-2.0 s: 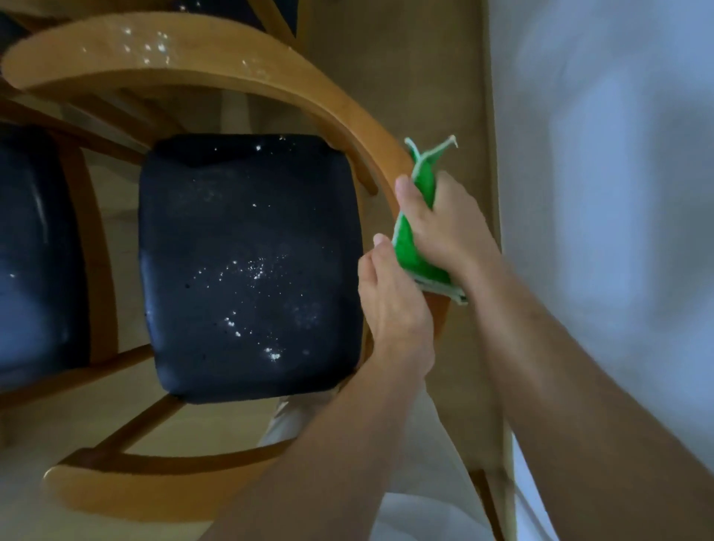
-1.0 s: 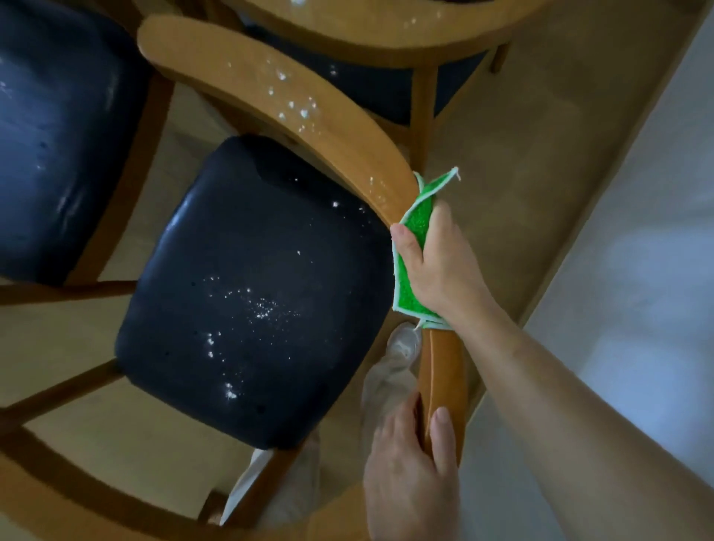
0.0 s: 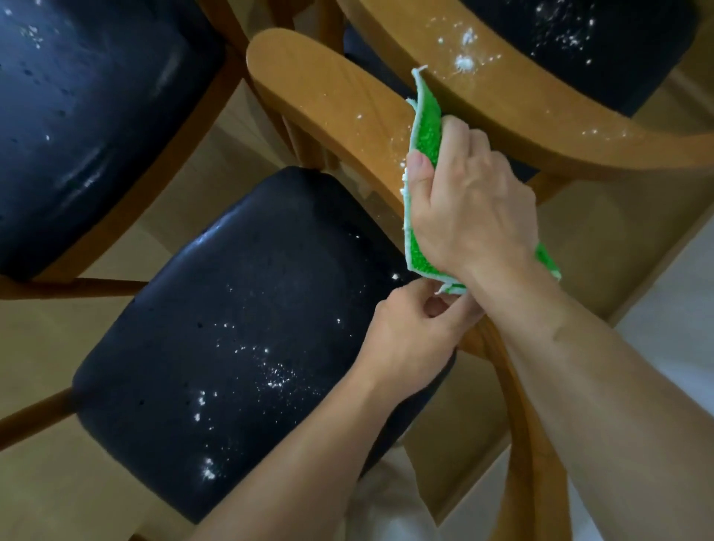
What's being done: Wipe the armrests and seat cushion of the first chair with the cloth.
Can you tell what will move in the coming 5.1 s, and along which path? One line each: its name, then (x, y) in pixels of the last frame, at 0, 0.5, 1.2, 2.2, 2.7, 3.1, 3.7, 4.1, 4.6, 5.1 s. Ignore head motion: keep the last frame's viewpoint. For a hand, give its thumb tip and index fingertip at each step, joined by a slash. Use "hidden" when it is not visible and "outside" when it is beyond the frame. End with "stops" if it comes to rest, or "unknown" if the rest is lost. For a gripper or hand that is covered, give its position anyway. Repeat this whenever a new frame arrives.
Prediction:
green cloth with white trim: (437, 195) (444, 197) (313, 114) (310, 270) (246, 322) (235, 330) (251, 239) (206, 282) (162, 310) (293, 203)
left hand: (486, 290)/(475, 300) (291, 264)/(267, 228) (203, 311)/(165, 282) (158, 377)/(92, 348) (157, 410)/(108, 348) (154, 409)/(106, 346) (155, 407)/(107, 347) (155, 408)/(112, 347) (160, 407)/(111, 348) (158, 409)/(120, 356)
right hand: (416, 144)/(441, 125) (403, 179)/(444, 117) (255, 135)/(259, 73) (271, 270)/(288, 231) (225, 349)/(205, 321) (205, 352)/(201, 310) (213, 245)/(222, 212) (179, 302)/(163, 275) (102, 325)/(126, 299) (259, 199)/(267, 172)

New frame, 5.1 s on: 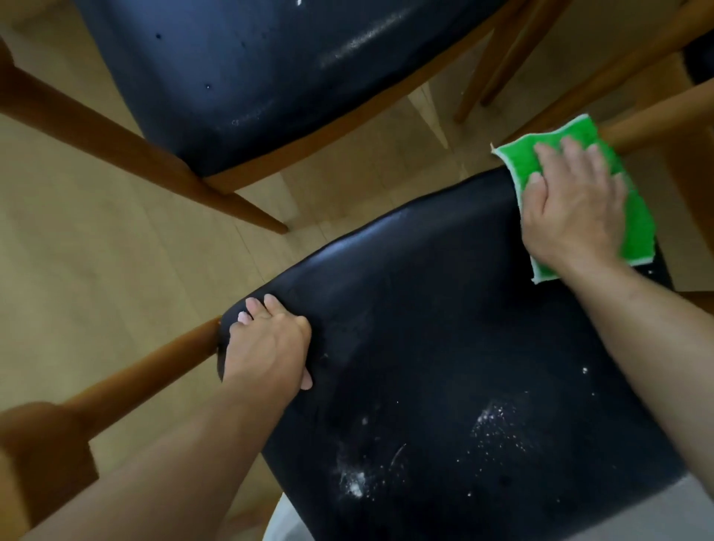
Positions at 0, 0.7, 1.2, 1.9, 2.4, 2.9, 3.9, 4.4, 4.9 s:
green cloth with white trim: (578, 199) (316, 326) (313, 323) (307, 319) (497, 386) (388, 430) (540, 416) (634, 335) (664, 390)
left hand: (299, 383)/(267, 303) (284, 421)/(274, 404) unknown
right hand: (536, 178)/(545, 145) (270, 371)/(264, 313) unknown

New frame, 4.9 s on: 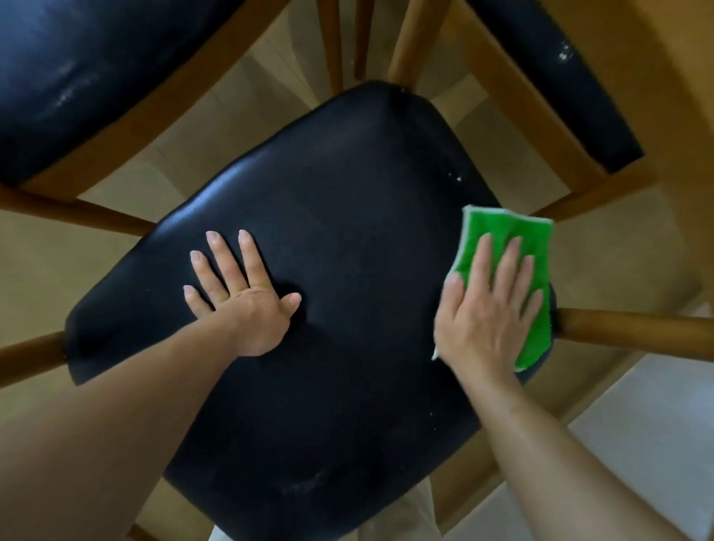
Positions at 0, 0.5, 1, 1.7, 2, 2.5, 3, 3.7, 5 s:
green cloth with white trim: (499, 284) (463, 208) (464, 201) (513, 276) (369, 409) (473, 407) (474, 328) (273, 339) (235, 303)
left hand: (297, 288)/(240, 233) (299, 287)/(238, 233) (298, 290)/(231, 230) (299, 289)/(232, 231) (302, 287)/(237, 232) (302, 304)/(260, 247) (193, 328)/(217, 355) (113, 343)/(175, 369) (113, 345)/(157, 375)
right hand: (455, 278)/(486, 245) (424, 211)/(439, 172) (424, 172)/(456, 144) (488, 272)/(512, 247) (326, 437)/(336, 383) (429, 400)/(476, 386) (426, 336)/(454, 293) (236, 377)/(215, 336) (184, 338)/(190, 284)

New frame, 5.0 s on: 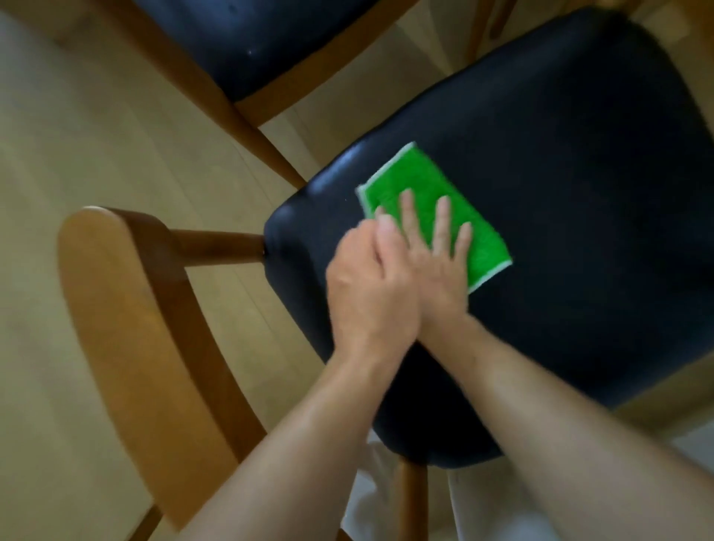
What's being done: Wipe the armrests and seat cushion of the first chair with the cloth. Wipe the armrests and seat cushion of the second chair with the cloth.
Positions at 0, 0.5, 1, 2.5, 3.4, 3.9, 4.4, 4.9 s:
green cloth with white trim: (433, 218) (431, 259) (430, 297) hidden hidden hidden outside outside
left hand: (378, 219)/(404, 254) (422, 223)/(432, 275) (347, 225)/(382, 264) unknown

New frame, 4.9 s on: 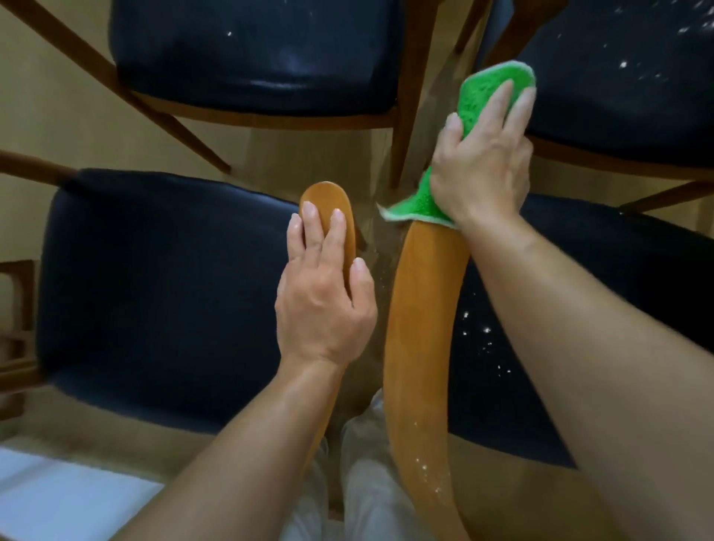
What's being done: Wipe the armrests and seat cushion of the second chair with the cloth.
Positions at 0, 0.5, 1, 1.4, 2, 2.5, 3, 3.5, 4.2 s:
green cloth with white trim: (469, 145) (415, 358) (451, 170) (407, 384) (457, 150) (412, 334) (461, 163) (413, 450) outside
left hand: (354, 256)/(331, 209) (353, 257)/(333, 213) (355, 255)/(335, 211) (356, 256)/(334, 214) (356, 257)/(334, 214) (356, 258)/(334, 215) (357, 256)/(334, 215) (358, 253)/(335, 210) (474, 421)/(446, 348)
right hand: (455, 111)/(519, 78) (376, 378)/(427, 324) (443, 141)/(518, 101) (373, 403)/(438, 342) (448, 123)/(493, 103) (369, 345)/(453, 303) (449, 128)/(479, 152) (408, 491)/(429, 447) outside

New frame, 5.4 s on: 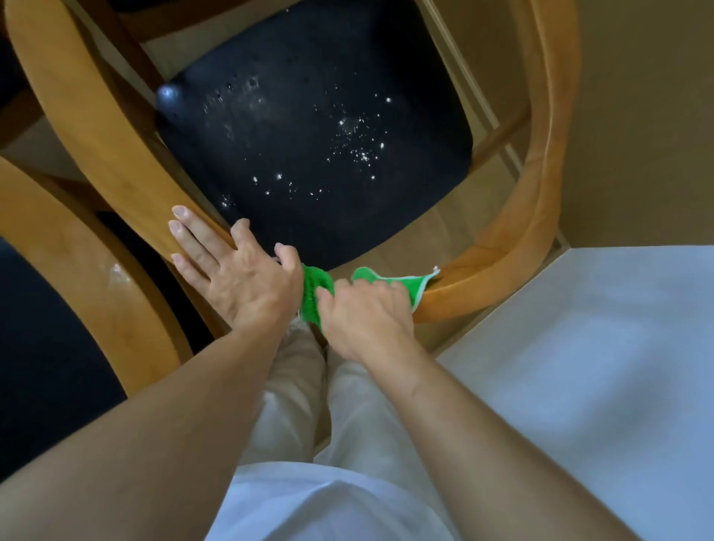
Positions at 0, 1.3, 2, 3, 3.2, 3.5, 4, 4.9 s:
green cloth with white trim: (357, 288) (515, 231) (530, 228) (536, 139) (534, 128) (526, 172) (528, 153) (536, 102)
left hand: (278, 250)/(246, 234) (276, 234)/(247, 220) (502, 230)/(515, 254) (557, 202)/(518, 191) (545, 203)/(516, 206) (542, 204)/(524, 224) (541, 206)/(519, 219) (553, 193)/(508, 200)
right hand: (322, 284)/(346, 293) (518, 220)/(551, 190) (548, 228)/(503, 241) (546, 116)/(536, 138) (552, 108)/(536, 130) (539, 186)/(502, 196) (535, 138)/(528, 161) (522, 104)/(551, 88)

